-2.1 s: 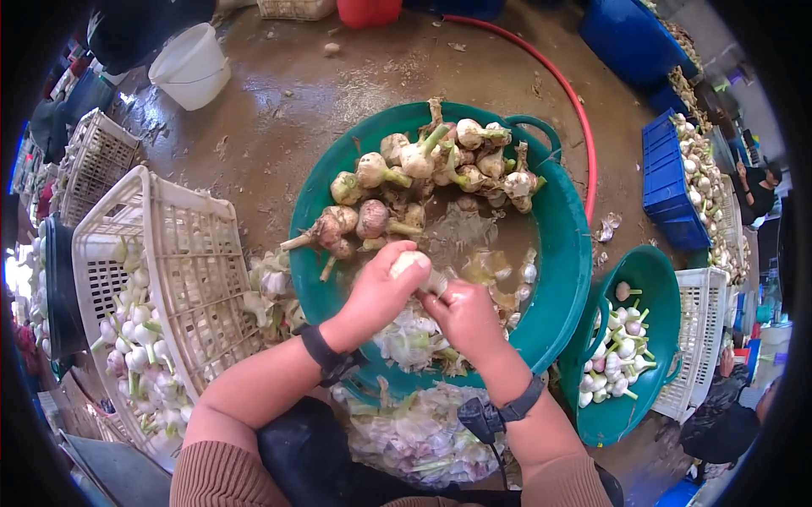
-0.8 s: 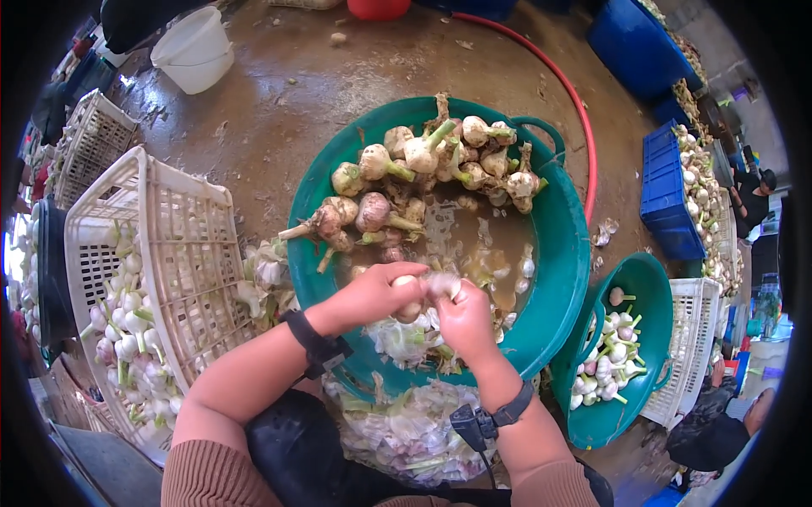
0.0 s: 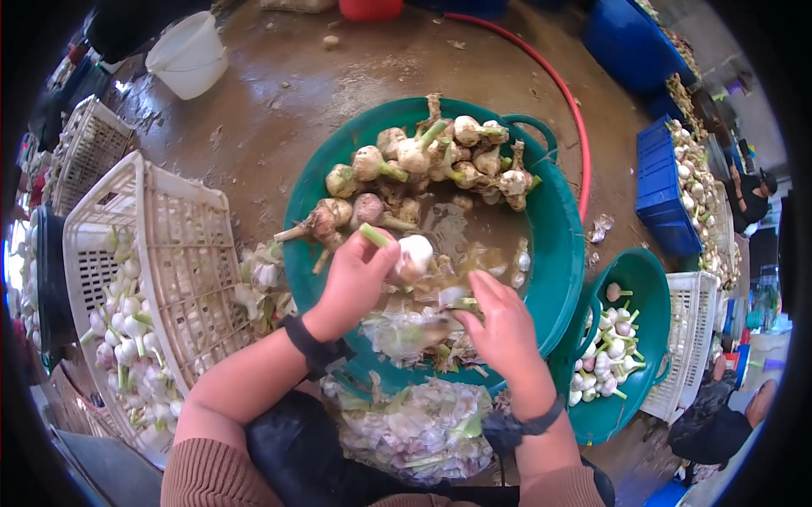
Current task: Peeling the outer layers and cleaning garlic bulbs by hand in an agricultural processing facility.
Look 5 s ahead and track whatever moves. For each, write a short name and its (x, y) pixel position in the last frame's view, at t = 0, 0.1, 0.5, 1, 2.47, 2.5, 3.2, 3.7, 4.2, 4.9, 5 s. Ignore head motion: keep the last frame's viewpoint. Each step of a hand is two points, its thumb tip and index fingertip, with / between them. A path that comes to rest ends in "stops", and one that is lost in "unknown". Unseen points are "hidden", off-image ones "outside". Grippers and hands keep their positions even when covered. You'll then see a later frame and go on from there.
purple-tinged garlic bulb: (412, 257) (423, 268) (413, 264) (406, 268) (387, 272) (387, 271) (408, 260) (411, 273) (459, 282) (706, 369) (706, 369)
left hand: (395, 246)/(399, 249) (410, 257)/(403, 256) (406, 245)/(405, 250) (389, 240)/(395, 257) (385, 246)/(392, 262) (384, 244)/(394, 260) (397, 252)/(404, 240) (391, 237)/(397, 245) (430, 253)/(434, 274) (310, 197)/(341, 214) (326, 203)/(347, 220)
right hand: (470, 306)/(473, 281) (450, 292)/(451, 270) (440, 312)/(445, 309) (438, 314)/(444, 314) (401, 277)/(396, 287) (404, 275)/(394, 285) (442, 261)/(426, 263) (448, 289)/(453, 252) (596, 296)/(581, 290) (480, 225)/(439, 236) (371, 262)/(373, 278)

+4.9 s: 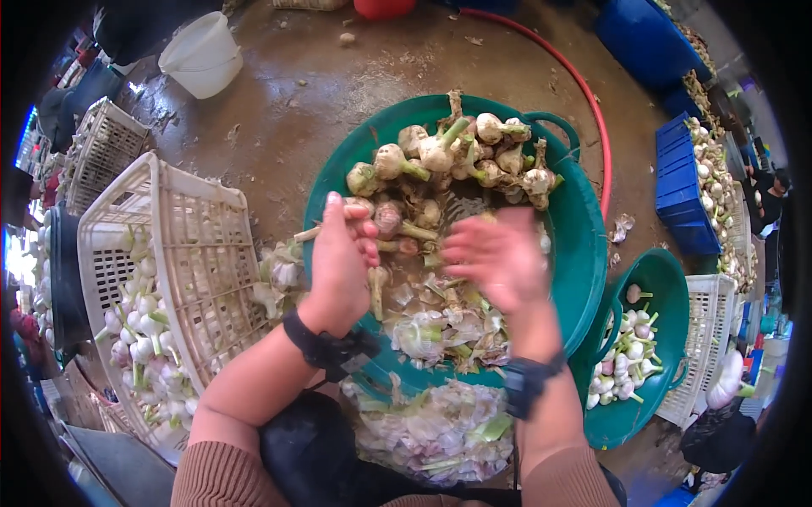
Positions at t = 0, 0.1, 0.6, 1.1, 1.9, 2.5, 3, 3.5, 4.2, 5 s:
white garlic bulb with green stem: (377, 279) (383, 277) (414, 265) (425, 269) (456, 272) (457, 283) (458, 291) (659, 331) hidden hidden
white garlic bulb with green stem: hidden hidden hidden hidden hidden (415, 249) (415, 249) (418, 253) (424, 260) (451, 280)
left hand: (333, 195)/(366, 213) (350, 201)/(371, 218) (427, 259)/(414, 266) (423, 253)/(435, 260) (437, 263)/(444, 256) (486, 326)/(488, 268) (460, 316)/(473, 272) (443, 265)/(416, 197) (440, 254)/(425, 251) (446, 296)/(462, 266)
right hand: (508, 225)/(466, 236) (395, 261)/(396, 277) (424, 291)/(428, 298) (437, 284)/(424, 299) (481, 291)/(467, 284) (580, 290)/(568, 281) (656, 301)/(650, 312) (633, 267)/(623, 256) (435, 292)/(436, 285) (459, 266)/(448, 270)

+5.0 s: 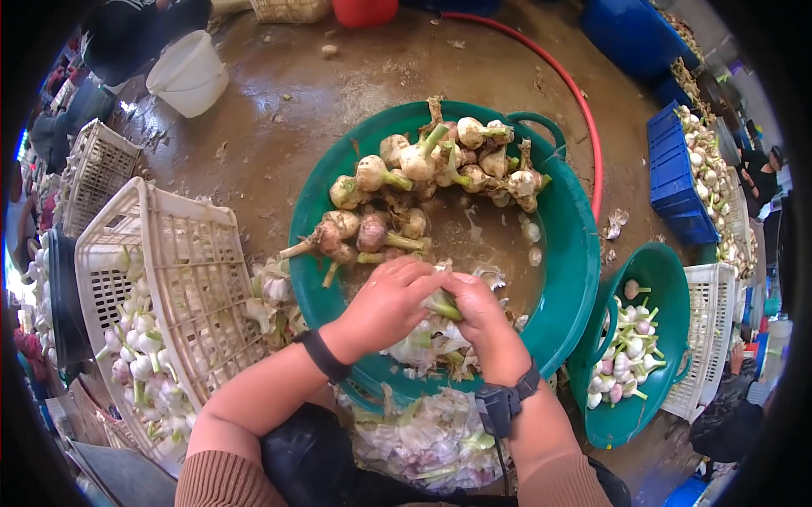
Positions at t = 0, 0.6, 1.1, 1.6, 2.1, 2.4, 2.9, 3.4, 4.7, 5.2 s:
white garlic bulb with green stem: (431, 289) (382, 267) (719, 384) hidden hidden hidden hidden hidden hidden hidden
large purple garlic bulb: (372, 232) (372, 232) (372, 232) (381, 266) (391, 273) (425, 268) (397, 256) (364, 267) (593, 401) (593, 401)
white garlic bulb with green stem: hidden hidden hidden hidden hidden hidden hidden hidden (380, 269) (411, 253)
left hand: (428, 305)/(442, 275) (365, 235)/(388, 247) (335, 228)/(353, 238) (390, 247)/(388, 247) (402, 280)/(407, 253) (405, 286)/(428, 252) (372, 231)/(378, 243) (357, 233)/(375, 242) (379, 244)/(393, 252) (387, 258)/(398, 244)
right hand: (442, 274)/(431, 279) (485, 301)/(478, 279) (407, 224)/(406, 228) (397, 298)/(409, 303) (421, 274)/(420, 272) (443, 260)/(428, 262) (440, 303)/(449, 268) (515, 281)/(510, 263) (398, 270)/(388, 286) (431, 255)/(414, 256)

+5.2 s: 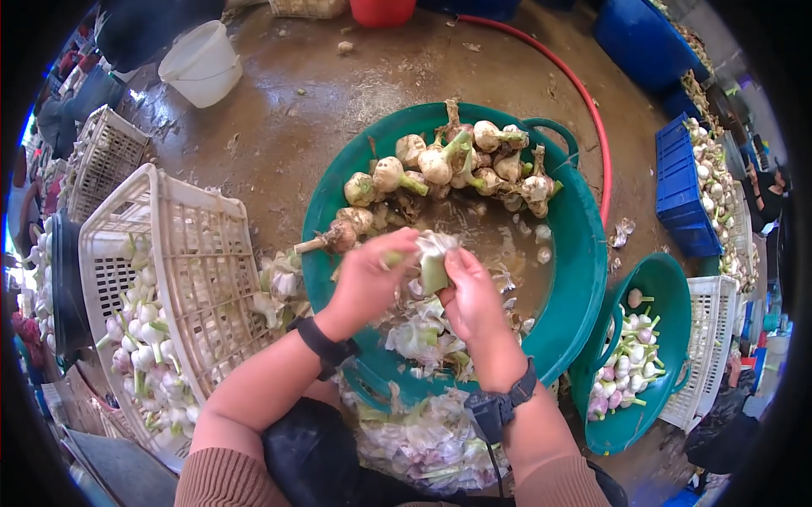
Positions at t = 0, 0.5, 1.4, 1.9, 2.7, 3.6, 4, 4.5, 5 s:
white garlic bulb with green stem: (429, 253) (424, 270) (417, 270) (397, 251) hidden hidden hidden hidden hidden
pinkish-white garlic bulb with green stem: hidden hidden hidden hidden (402, 269) (423, 280) (407, 238) (428, 265) (441, 276)
left hand: (406, 257)/(417, 243) (407, 239)/(407, 260) (399, 236)/(412, 259) (377, 223)/(393, 248) (383, 238)/(381, 234) (429, 286)/(448, 257) (390, 239)/(402, 235) (416, 246)/(412, 247) (395, 227)/(410, 255)
right hand: (448, 256)/(431, 256) (460, 279)/(464, 256) (438, 280)/(439, 259) (452, 286)/(448, 277) (405, 268)/(404, 268) (441, 264)/(431, 268) (470, 288)/(452, 281) (452, 275)/(454, 256) (482, 255)/(447, 255)

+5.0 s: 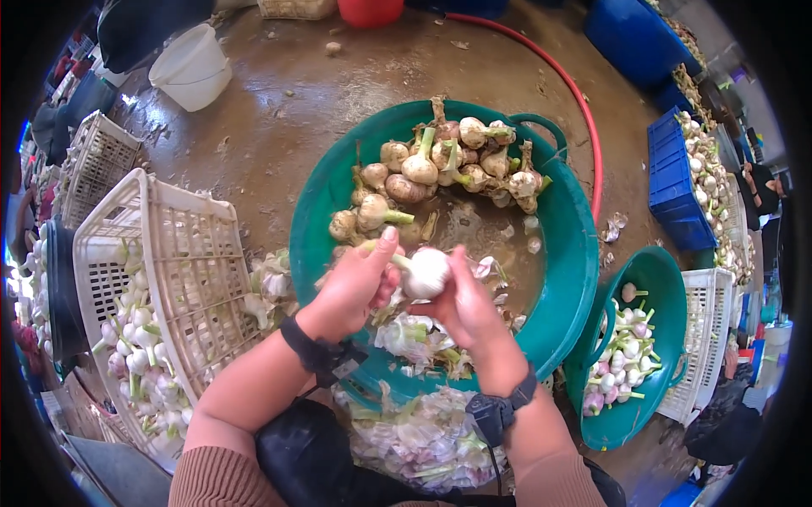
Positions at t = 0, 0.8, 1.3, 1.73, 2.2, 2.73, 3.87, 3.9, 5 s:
white garlic bulb with long stem: hidden (367, 283) (404, 274) (401, 276) (423, 258) (388, 247) hidden hidden hidden
pinkish-white garlic bulb with green stem: hidden hidden hidden hidden hidden hidden (374, 252) (373, 252) (391, 263)
left hand: (378, 225)/(394, 252) (352, 232)/(356, 235) (390, 259)/(390, 267) (396, 259)/(410, 258) (401, 268)/(411, 257) (365, 230)/(377, 242) (395, 251)/(388, 252) (392, 249)/(385, 250) (399, 247)/(408, 242)
right hand: (467, 251)/(432, 252) (371, 291)/(373, 277) (408, 294)/(410, 289) (414, 275)/(414, 272) (434, 258)/(422, 261) (423, 276)/(431, 276) (416, 286)/(417, 287) (430, 293)/(435, 293) (416, 267)/(407, 271)

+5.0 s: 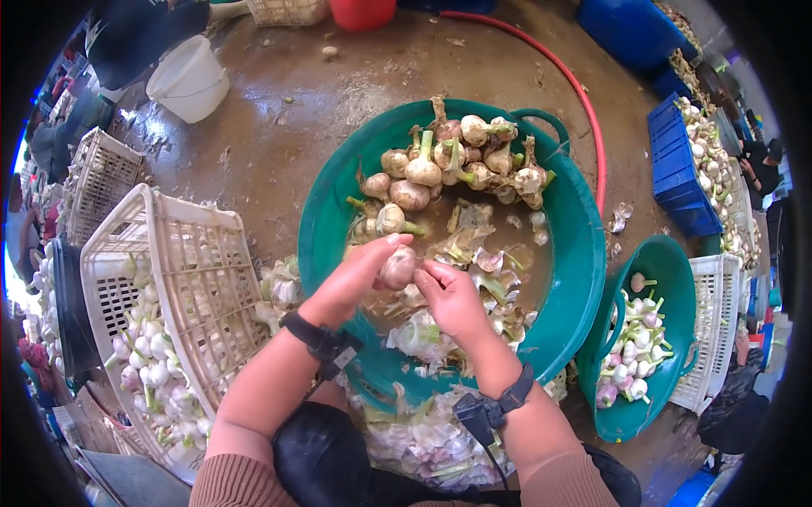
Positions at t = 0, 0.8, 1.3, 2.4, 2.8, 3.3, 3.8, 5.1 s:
pinkish-white garlic bulb with green stem: (398, 266) (380, 242) (433, 280) hidden hidden hidden hidden hidden
white garlic bulb with green stem: hidden hidden hidden (367, 256) (381, 264) (416, 245) (364, 241) hidden
left hand: (405, 250)/(414, 245) (358, 232)/(380, 233) (363, 217)/(390, 236) (385, 241)/(376, 250) (386, 243)/(396, 245) (398, 270)/(415, 251) (347, 231)/(369, 229) (400, 259)/(405, 269)
right hand: (423, 269)/(414, 274) (541, 275)/(530, 259) (472, 245)/(435, 240) (380, 284)/(387, 292) (396, 271)/(383, 289) (428, 241)/(414, 243) (548, 258)/(530, 248) (403, 284)/(402, 294)

